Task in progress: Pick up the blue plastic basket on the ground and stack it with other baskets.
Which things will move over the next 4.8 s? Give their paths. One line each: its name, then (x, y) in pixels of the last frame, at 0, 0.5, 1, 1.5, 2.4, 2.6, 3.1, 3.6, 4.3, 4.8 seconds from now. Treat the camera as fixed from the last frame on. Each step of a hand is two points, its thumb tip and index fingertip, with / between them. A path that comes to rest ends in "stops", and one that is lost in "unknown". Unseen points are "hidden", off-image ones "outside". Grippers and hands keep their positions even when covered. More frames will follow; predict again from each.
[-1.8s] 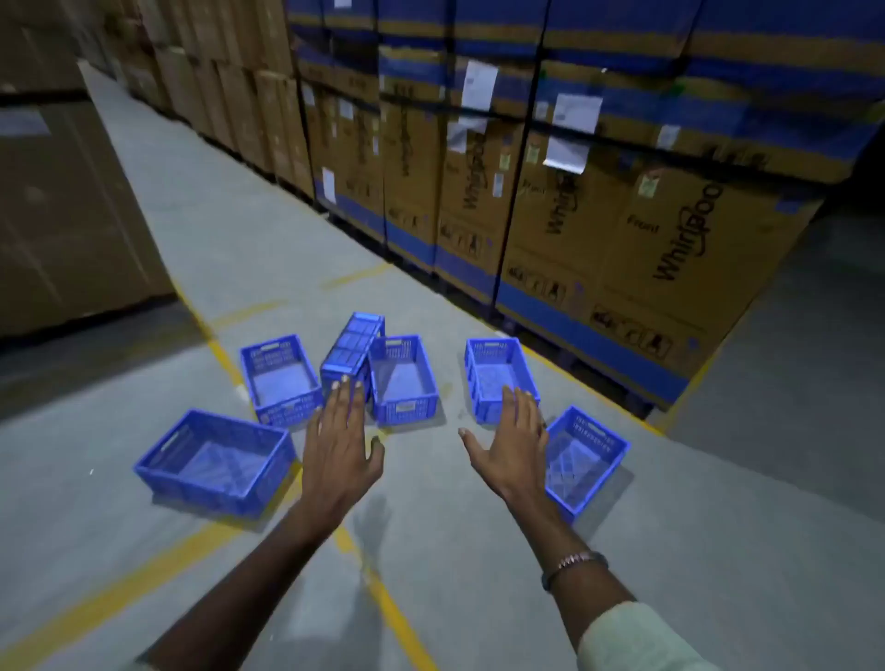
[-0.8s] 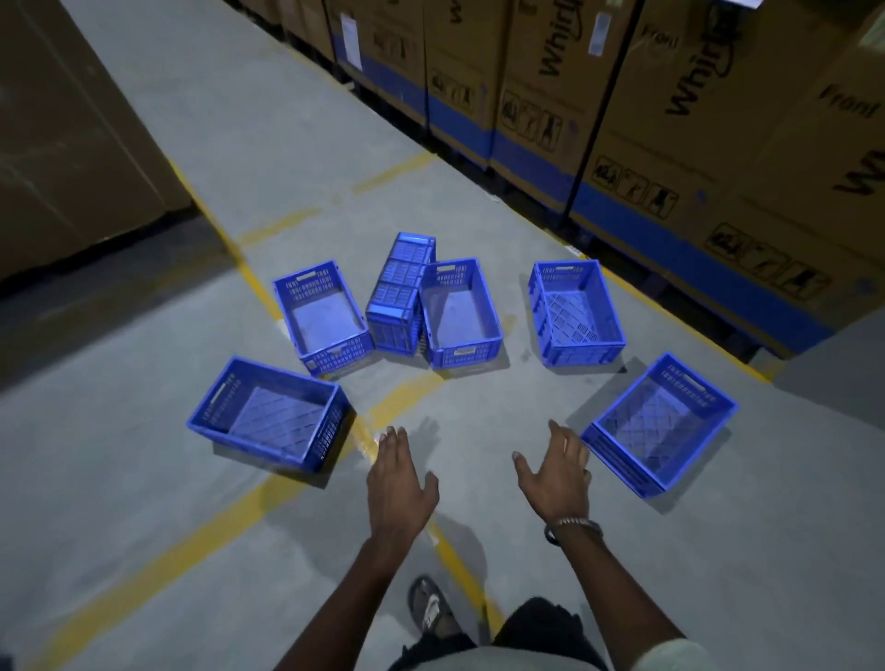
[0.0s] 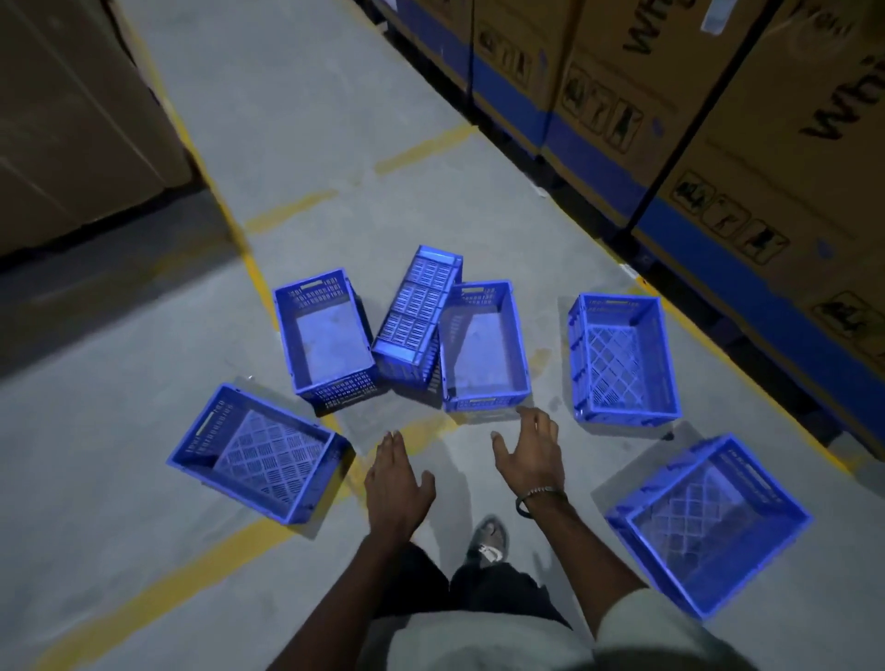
blue plastic basket with lattice bottom: (418, 315) (418, 315) (418, 315) (418, 315) (412, 299) (396, 289) (392, 310) (455, 337) (436, 498) (372, 633)
left hand: (427, 471)/(393, 435) (411, 365)/(382, 358) (397, 312)/(365, 311) (445, 357)/(421, 374) (409, 352)/(413, 356) (405, 354)/(409, 351) (392, 371)/(404, 381) (471, 420)/(450, 432) outside outside
right hand: (497, 438)/(519, 415) (467, 346)/(489, 327) (468, 263)/(479, 250) (476, 278)/(480, 269) (443, 244)/(445, 246) (430, 230)/(431, 233) (406, 238)/(415, 242) (407, 247)/(425, 244) (376, 371)/(358, 364) (309, 500)/(309, 494)

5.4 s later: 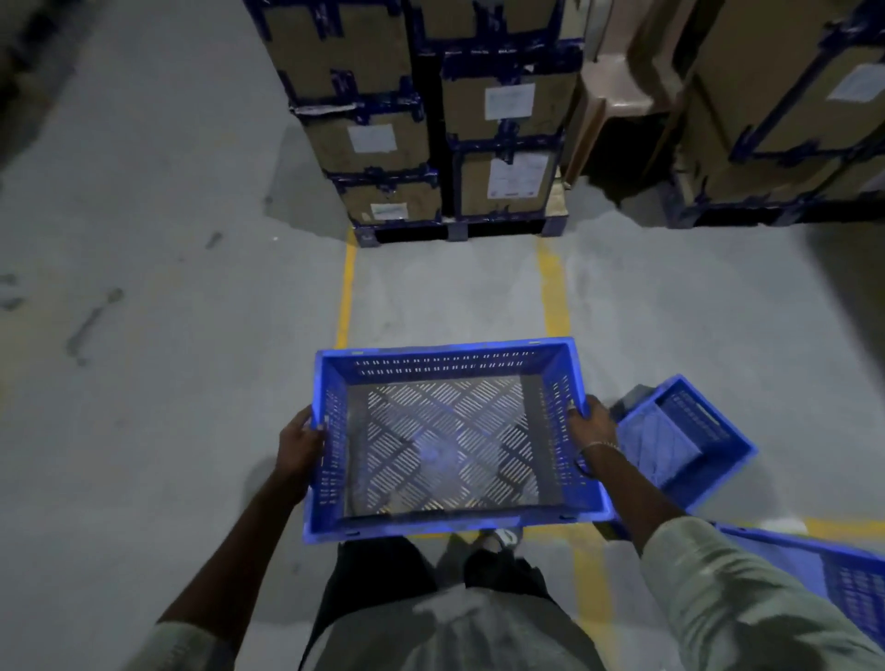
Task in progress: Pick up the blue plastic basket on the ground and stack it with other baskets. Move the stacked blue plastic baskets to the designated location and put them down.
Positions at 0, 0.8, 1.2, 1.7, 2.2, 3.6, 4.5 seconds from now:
blue plastic basket with lattice bottom: (451, 440) (406, 280) (428, 275) (434, 271) (434, 272) (432, 311) (432, 311)
blue plastic basket with lattice bottom: (678, 445) (678, 445) (678, 445) (678, 445) (678, 445) (678, 445) (647, 464)
left hand: (326, 436)/(336, 415) (329, 301)/(327, 287) (374, 279)/(366, 279) (391, 273)/(383, 261) (391, 267)/(383, 257) (484, 300)/(487, 303) (578, 404)/(589, 401)
right hand: (571, 413)/(575, 413) (489, 274)/(502, 277) (491, 271)/(496, 267) (491, 262)/(496, 261) (490, 261)/(497, 257) (514, 304)/(520, 301) (592, 466)/(608, 483)

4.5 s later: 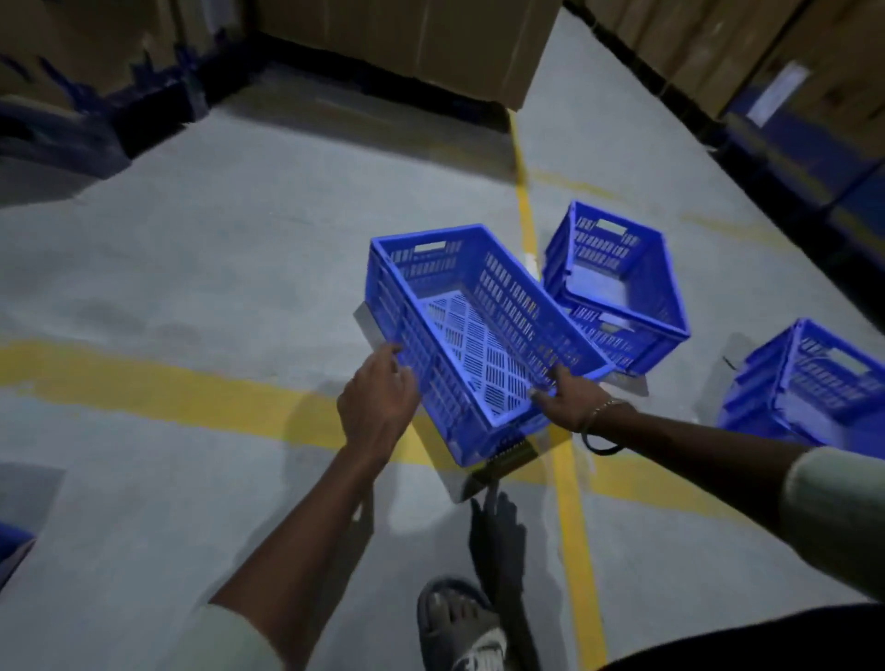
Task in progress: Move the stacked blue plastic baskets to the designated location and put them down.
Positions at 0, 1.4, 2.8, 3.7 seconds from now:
blue plastic basket with lattice bottom: (480, 339) (471, 368) outside outside
left hand: (404, 369)/(401, 349) (372, 307)/(360, 301) unknown
right hand: (529, 389)/(553, 376) (592, 401)/(628, 358) (31, 195)/(16, 144) outside

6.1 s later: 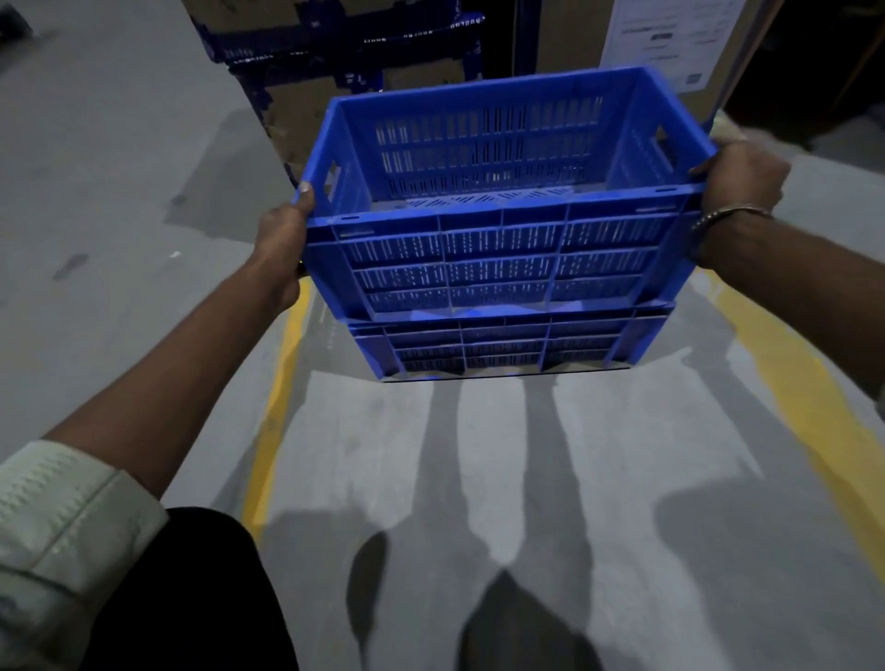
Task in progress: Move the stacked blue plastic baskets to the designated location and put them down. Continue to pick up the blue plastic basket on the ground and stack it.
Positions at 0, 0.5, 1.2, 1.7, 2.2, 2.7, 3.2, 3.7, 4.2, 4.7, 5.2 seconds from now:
blue plastic basket with lattice bottom: (501, 201) (507, 202) (516, 188) (526, 169) (538, 108) stops
left hand: (309, 183)/(327, 205) (319, 185)/(341, 206) (313, 186)/(326, 195) (307, 195)/(299, 201) (636, 227)/(651, 205) outside outside unknown

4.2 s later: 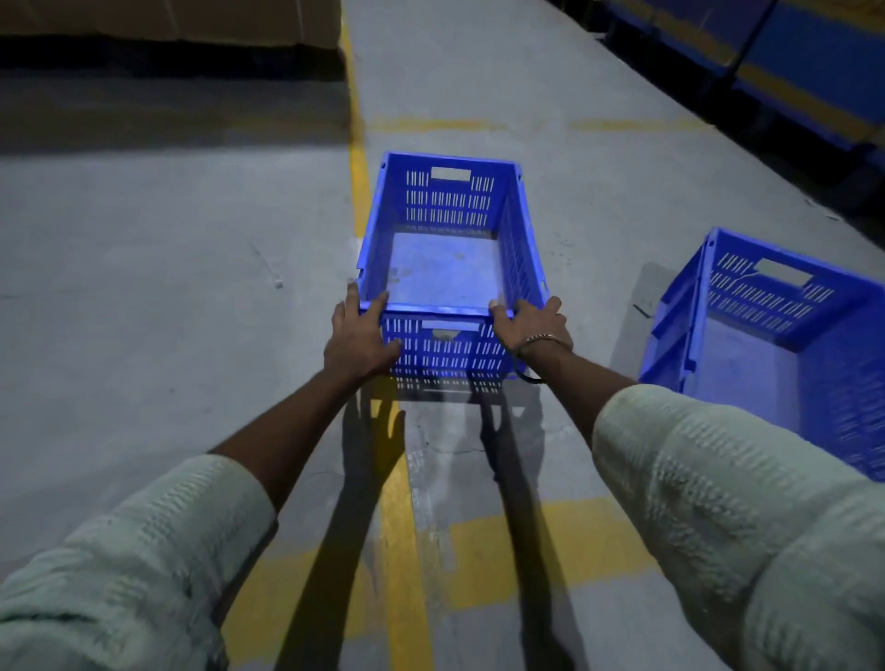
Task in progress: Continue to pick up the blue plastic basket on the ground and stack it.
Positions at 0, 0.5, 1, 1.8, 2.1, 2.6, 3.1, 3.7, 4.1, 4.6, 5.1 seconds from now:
blue plastic basket with solid bottom: (448, 266) (433, 291) (408, 328) (302, 419) (86, 478) outside hidden hidden hidden hidden hidden
left hand: (400, 344)/(381, 293) (362, 329)/(322, 311) (349, 383)/(330, 369) (96, 523)/(86, 477) outside unknown
right hand: (496, 304)/(519, 300) (473, 336)/(500, 354) (474, 345)/(499, 319) (482, 346)/(502, 319) (355, 332)/(369, 304) outside unknown

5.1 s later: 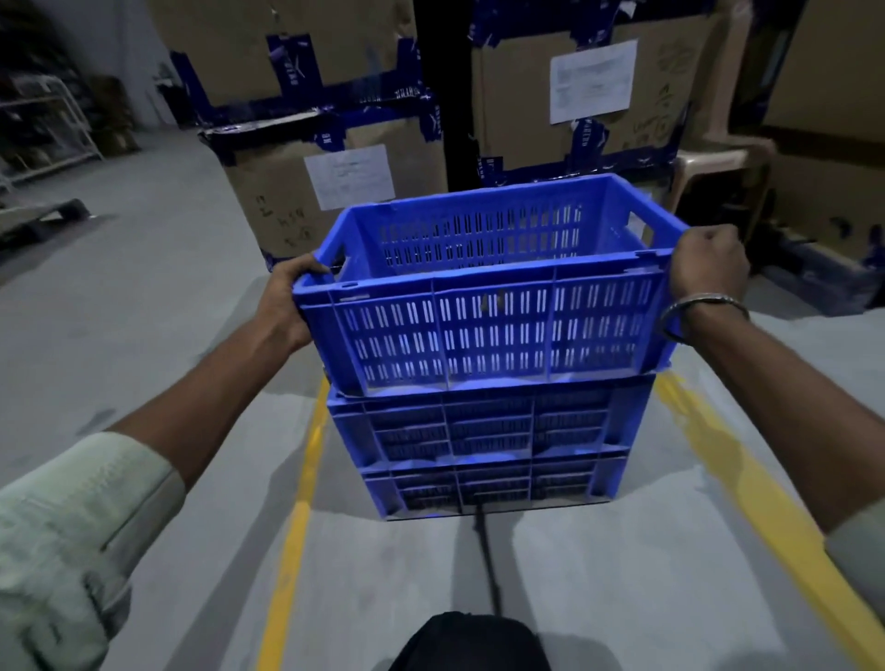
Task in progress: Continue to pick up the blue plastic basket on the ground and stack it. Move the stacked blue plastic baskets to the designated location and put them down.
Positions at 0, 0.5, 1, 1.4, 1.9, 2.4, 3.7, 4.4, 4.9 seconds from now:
left hand: (329, 275)/(341, 276) (304, 268)/(327, 273) (313, 295)/(323, 275) (309, 289)/(316, 269) (294, 282)/(315, 290) (475, 313)/(459, 278) unknown
right hand: (707, 234)/(702, 236) (671, 233)/(677, 236) (676, 238)/(678, 242) (676, 241)/(676, 256) (675, 241)/(675, 266) (683, 260)/(709, 250) unknown

